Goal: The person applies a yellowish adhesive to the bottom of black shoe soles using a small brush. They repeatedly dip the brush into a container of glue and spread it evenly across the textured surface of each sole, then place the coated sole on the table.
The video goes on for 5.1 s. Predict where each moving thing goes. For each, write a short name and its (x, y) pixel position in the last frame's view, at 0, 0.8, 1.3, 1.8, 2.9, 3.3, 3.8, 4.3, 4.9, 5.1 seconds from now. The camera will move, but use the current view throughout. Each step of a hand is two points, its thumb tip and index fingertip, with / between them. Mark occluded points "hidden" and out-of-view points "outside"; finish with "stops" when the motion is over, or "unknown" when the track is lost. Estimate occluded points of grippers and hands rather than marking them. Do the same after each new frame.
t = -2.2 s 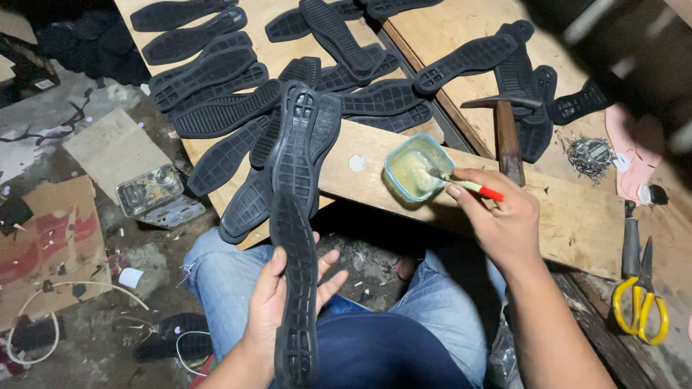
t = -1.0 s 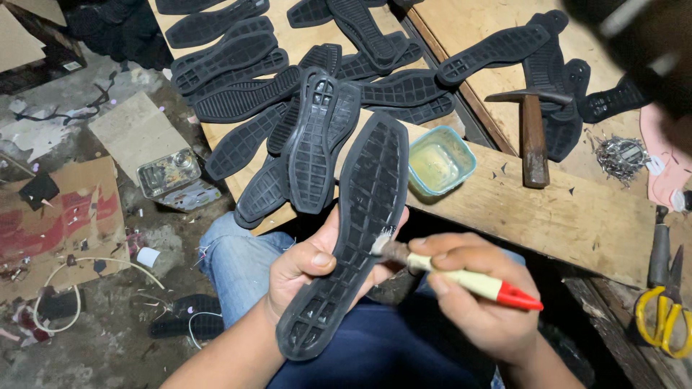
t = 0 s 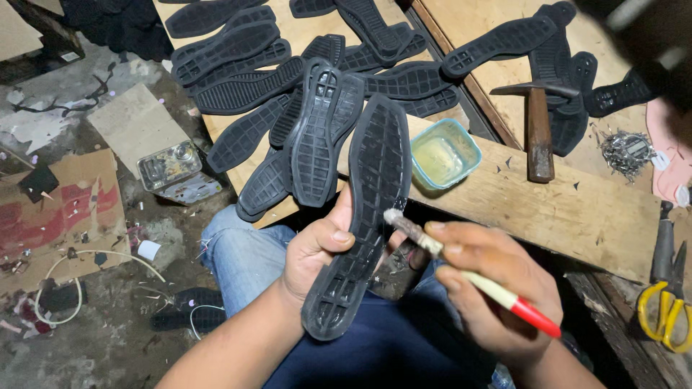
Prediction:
black rubber shoe sole: (368, 216) (361, 207) (362, 179) (346, 148) (341, 207) (358, 185) (368, 172) (380, 175) (392, 184) (382, 187)
small brush with red-tipped cream handle: (467, 272) (487, 286) (468, 300) (464, 316) (475, 152) (501, 196) (452, 255) (455, 258) (441, 267) (430, 304)
left hand: (345, 235)/(379, 171) (336, 203)/(364, 166) (347, 211)/(369, 140) (341, 202)/(337, 118) (269, 191)/(338, 151) (301, 182)/(341, 131) (331, 211)/(335, 123) (322, 191)/(352, 123) (320, 163)/(383, 127) (308, 154)/(372, 121)
right hand: (445, 278)/(457, 255) (454, 283)/(461, 262) (450, 304)/(451, 287) (430, 308)/(440, 289) (462, 153)/(471, 147) (495, 186)/(490, 184) (433, 257)/(439, 240) (431, 259)/(437, 240) (420, 275)/(426, 253) (412, 315)/(414, 295)

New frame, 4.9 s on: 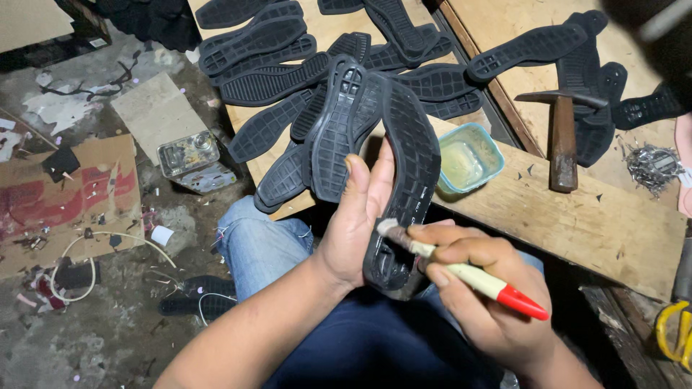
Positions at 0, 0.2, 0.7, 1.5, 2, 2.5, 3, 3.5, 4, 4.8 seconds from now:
black rubber shoe sole: (414, 184) (403, 186) (386, 174) (345, 234) (366, 245) (368, 243) (364, 253) (353, 266) (346, 280) (319, 226)
small brush with red-tipped cream handle: (460, 269) (445, 306) (536, 289) (499, 172) (515, 233) (472, 269) (483, 234) (504, 223) (524, 217) (470, 155)
left hand: (346, 158)/(407, 126) (333, 148)/(396, 120) (297, 148)/(383, 107) (308, 179)/(370, 172) (354, 223)/(400, 201) (356, 224)/(396, 198) (354, 241)/(394, 194) (342, 244)/(397, 221) (339, 260)/(396, 250) (273, 178)/(350, 165)
right hand: (437, 276)/(445, 255) (426, 315)/(430, 296) (507, 293)/(510, 272) (493, 180)/(494, 168) (496, 243)/(500, 223) (449, 267)/(454, 250) (462, 240)/(467, 219) (481, 227)/(483, 211) (500, 229)/(508, 209) (453, 165)/(463, 154)

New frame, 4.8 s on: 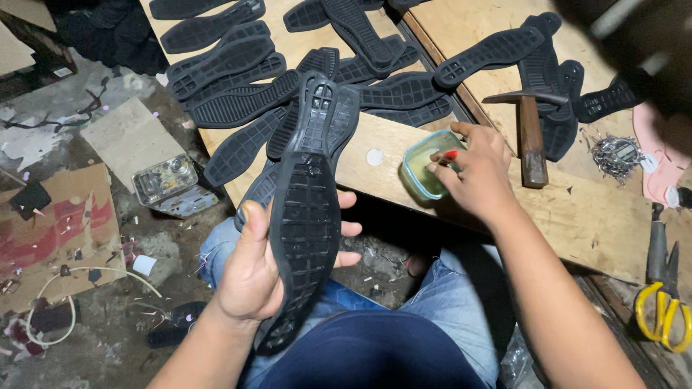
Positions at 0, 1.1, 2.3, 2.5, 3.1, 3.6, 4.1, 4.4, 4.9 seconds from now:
black rubber shoe sole: (301, 246) (357, 246) (370, 253) (366, 239) (357, 237) (358, 227) (327, 267) (328, 270) (279, 187)
small brush with red-tipped cream handle: (446, 159) (448, 225) (439, 260) (454, 270) (447, 213) (436, 235) (404, 203) (401, 205) (388, 227)
left hand: (249, 203)/(327, 182) (356, 287)/(328, 205) (361, 274)/(343, 194) (357, 270)/(340, 189) (349, 268)/(331, 183) (346, 252)/(337, 167) (294, 180)/(340, 145) (300, 184)/(345, 157) (170, 136)/(243, 105)
right hand: (431, 170)/(439, 158) (421, 232)/(421, 217) (417, 270)/(418, 246) (431, 274)/(432, 247) (428, 217)/(426, 199) (411, 240)/(417, 214) (370, 208)/(380, 186) (375, 213)/(376, 193) (377, 227)/(366, 199)

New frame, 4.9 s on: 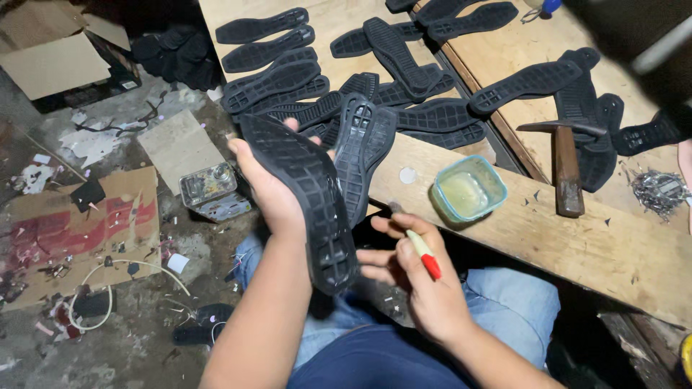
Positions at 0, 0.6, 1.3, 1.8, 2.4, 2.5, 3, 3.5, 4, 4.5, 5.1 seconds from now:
black rubber shoe sole: (316, 197) (315, 222) (345, 278) (380, 293) (375, 299) (373, 298) (373, 295) (377, 270) (381, 248) (379, 248) (381, 265)
small brush with red-tipped cream handle: (417, 243) (490, 203) (521, 203) (487, 231) (461, 260) (475, 246) (467, 246) (426, 296) (406, 307) (383, 314) (422, 307)
left hand: (226, 143)/(291, 120) (289, 170)/(342, 157) (325, 234)/(360, 202) (365, 250)/(391, 210) (366, 252)/(394, 219) (361, 251)/(392, 219) (365, 248)/(402, 217) (367, 218)/(416, 211) (365, 199)/(412, 187) (356, 199)/(373, 168) (367, 220)/(398, 189)
right hand: (407, 241)/(397, 214) (473, 211)/(475, 194) (525, 196)/(517, 195) (480, 235)/(481, 218) (445, 264)/(452, 245) (455, 251)/(464, 234) (454, 253)/(458, 234) (413, 305)/(415, 288) (402, 332)/(390, 313) (379, 335)/(374, 326) (399, 311)/(409, 292)

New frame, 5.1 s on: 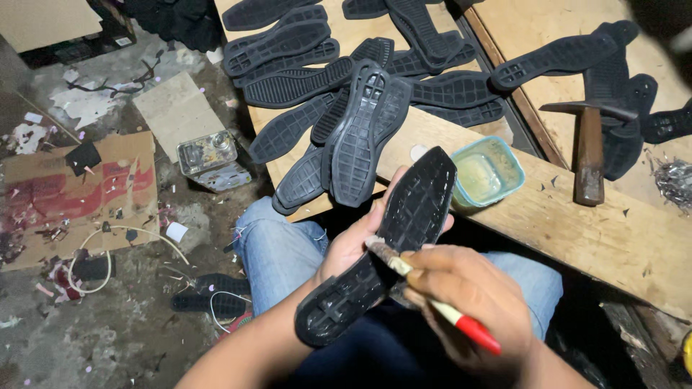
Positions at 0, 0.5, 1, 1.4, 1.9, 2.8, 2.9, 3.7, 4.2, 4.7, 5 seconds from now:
black rubber shoe sole: (387, 246) (369, 261) (371, 257) (366, 254) (361, 262) (370, 239) (369, 238) (376, 245) (370, 244) (351, 234) (355, 226)
small brush with red-tipped cream handle: (430, 294) (498, 237) (458, 244) (499, 224) (552, 217) (479, 227) (483, 259) (514, 222) (525, 236) (491, 169) (542, 175)
left hand: (375, 200)/(409, 168) (352, 215)/(396, 189) (356, 211)/(397, 189) (348, 213)/(386, 187) (347, 224)/(386, 196) (315, 212)/(394, 211) (311, 212)/(392, 212) (327, 228)/(394, 210) (321, 228)/(388, 213) (302, 212)/(366, 190) (306, 204)/(371, 182)
right hand: (405, 296)/(418, 278) (472, 245)/(483, 225) (435, 246)/(439, 230) (479, 230)/(486, 215) (525, 214)/(536, 202) (466, 239)/(468, 224) (464, 264)/(468, 255) (494, 228)/(503, 211) (501, 238)/(510, 227) (475, 175)/(484, 167) (514, 176)/(527, 169)

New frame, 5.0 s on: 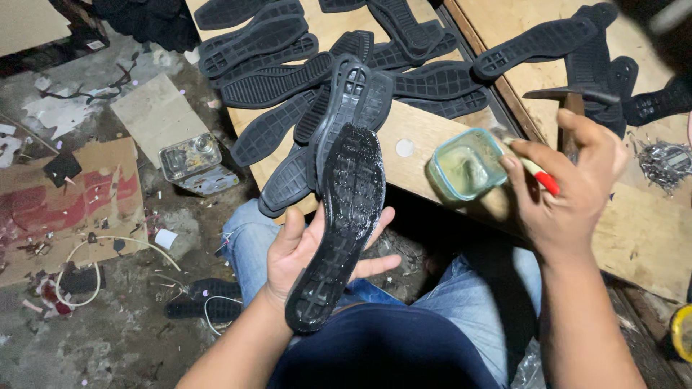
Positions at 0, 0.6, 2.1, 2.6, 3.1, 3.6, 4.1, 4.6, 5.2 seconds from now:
black rubber shoe sole: (343, 227) (374, 207) (377, 177) (365, 170) (363, 177) (382, 209) (385, 218) (358, 218) (394, 186)
small brush with red-tipped cream handle: (528, 164) (413, 320) (421, 323) (450, 326) (453, 315) (458, 265) (480, 260) (507, 215) (445, 257)
left hand: (291, 207)/(356, 181) (344, 179)/(384, 162) (341, 139)/(382, 120) (330, 139)/(374, 117) (322, 151)/(369, 124) (337, 186)/(393, 158) (340, 211)/(394, 170) (306, 197)/(369, 165) (358, 178)/(389, 139)
right hand: (500, 167)/(513, 159) (389, 313)/(388, 295) (403, 324)/(398, 309) (416, 315)/(410, 292) (412, 319)/(421, 299) (440, 265)/(445, 242) (456, 257)/(463, 235) (492, 221)/(490, 203) (427, 263)/(415, 241)

